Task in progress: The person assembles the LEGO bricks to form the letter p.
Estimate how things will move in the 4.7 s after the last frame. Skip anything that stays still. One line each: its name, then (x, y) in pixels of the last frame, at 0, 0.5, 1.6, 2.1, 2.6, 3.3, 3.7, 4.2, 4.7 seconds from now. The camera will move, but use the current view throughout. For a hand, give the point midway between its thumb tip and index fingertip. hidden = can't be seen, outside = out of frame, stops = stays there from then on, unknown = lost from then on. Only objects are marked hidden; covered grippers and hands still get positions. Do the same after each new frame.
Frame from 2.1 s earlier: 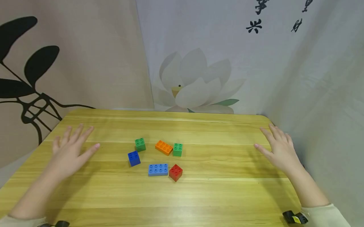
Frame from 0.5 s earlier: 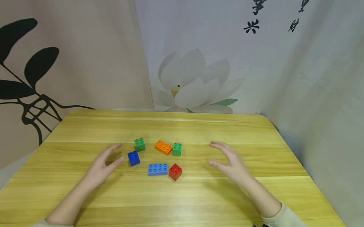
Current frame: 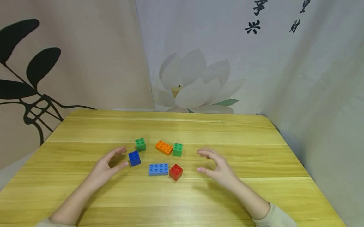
dark blue square brick: (135, 158) (135, 158) (135, 159) (134, 158) (135, 157) (143, 157) (153, 157) (165, 158) (177, 156)
red square brick: (176, 172) (176, 172) (176, 171) (176, 171) (180, 170) (188, 166) (194, 164) (201, 161) (203, 161)
left hand: (124, 155) (127, 158) (129, 158) (128, 157) (128, 156) (138, 157) (147, 157) (160, 157) (172, 156)
right hand: (194, 160) (183, 167) (172, 171) (173, 171) (177, 169) (186, 165) (192, 163) (198, 160) (201, 160)

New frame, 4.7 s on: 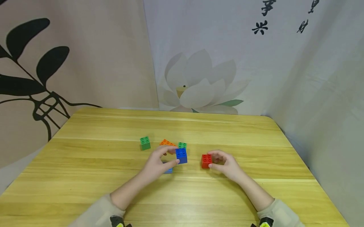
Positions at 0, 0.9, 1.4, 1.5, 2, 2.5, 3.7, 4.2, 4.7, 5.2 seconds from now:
dark blue square brick: (181, 156) (196, 154) (203, 153) (204, 153) (208, 154) stops
left hand: (176, 155) (190, 152) (197, 151) (199, 151) (203, 152) stops

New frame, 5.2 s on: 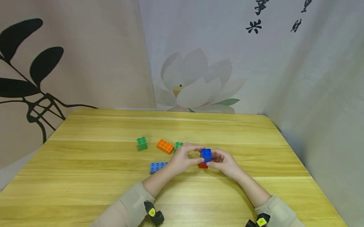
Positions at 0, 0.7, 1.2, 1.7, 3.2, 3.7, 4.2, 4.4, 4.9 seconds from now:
light blue long brick: (158, 167) (158, 167) (158, 167) (158, 167) (159, 168) (160, 164) (166, 163) (171, 162) (183, 155)
left hand: (201, 153) (187, 154) (173, 158) (163, 160) (156, 168) (156, 166) (163, 164) (167, 162) (179, 156)

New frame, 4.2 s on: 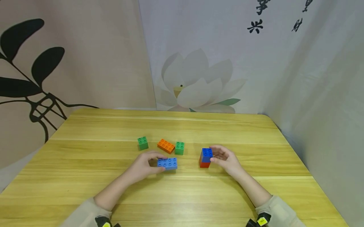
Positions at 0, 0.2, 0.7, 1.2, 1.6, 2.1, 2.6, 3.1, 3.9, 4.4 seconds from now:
light blue long brick: (167, 164) (172, 162) (184, 156) (194, 152) (200, 150) (207, 148) (210, 150) stops
left hand: (164, 164) (168, 162) (180, 156) (190, 152) (196, 149) (203, 147) (207, 148) stops

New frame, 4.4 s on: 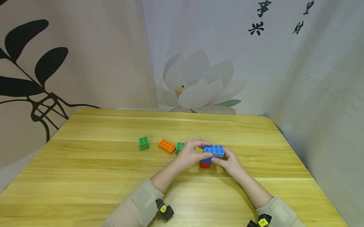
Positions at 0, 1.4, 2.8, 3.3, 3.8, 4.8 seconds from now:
left hand: (210, 150) (207, 151) (206, 152) (206, 151) (199, 151) (161, 145)

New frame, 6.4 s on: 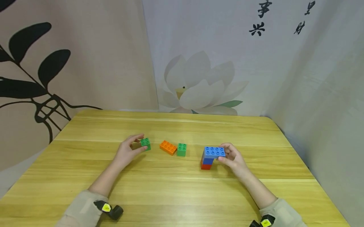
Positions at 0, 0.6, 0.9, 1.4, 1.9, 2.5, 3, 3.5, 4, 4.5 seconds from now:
green square brick: (146, 144) (146, 144) (147, 144) (146, 144) (149, 142) (161, 140) (173, 139) (186, 140) (196, 141) (205, 142)
left hand: (142, 140) (144, 142) (144, 142) (144, 142) (147, 140) (158, 139) (171, 138) (183, 139) (193, 139) (203, 140)

